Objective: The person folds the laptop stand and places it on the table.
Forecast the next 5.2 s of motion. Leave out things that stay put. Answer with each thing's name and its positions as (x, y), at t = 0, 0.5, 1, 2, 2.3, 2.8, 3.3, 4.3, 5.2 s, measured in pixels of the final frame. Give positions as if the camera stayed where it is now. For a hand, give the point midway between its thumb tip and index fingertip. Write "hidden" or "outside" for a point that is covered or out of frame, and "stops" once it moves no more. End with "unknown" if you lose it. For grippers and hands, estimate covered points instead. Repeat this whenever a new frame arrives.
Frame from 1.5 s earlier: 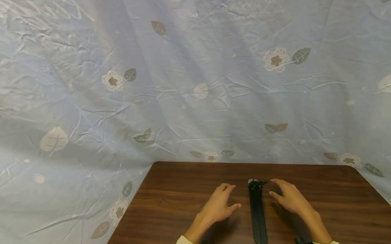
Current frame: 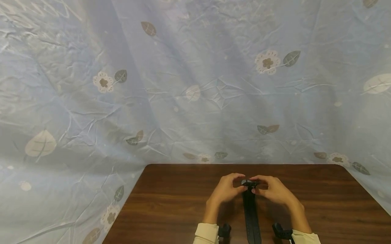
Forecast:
left hand: (238, 178) (239, 182) (238, 181) (239, 182) (239, 182) (239, 183) (239, 185) (239, 188) (238, 190)

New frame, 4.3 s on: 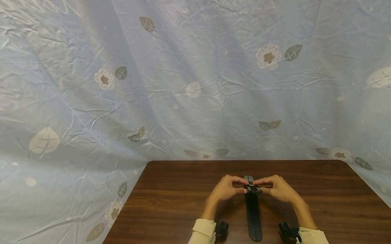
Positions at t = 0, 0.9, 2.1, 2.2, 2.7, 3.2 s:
left hand: (240, 184) (240, 186) (242, 194) stops
right hand: (247, 183) (246, 185) (245, 194) stops

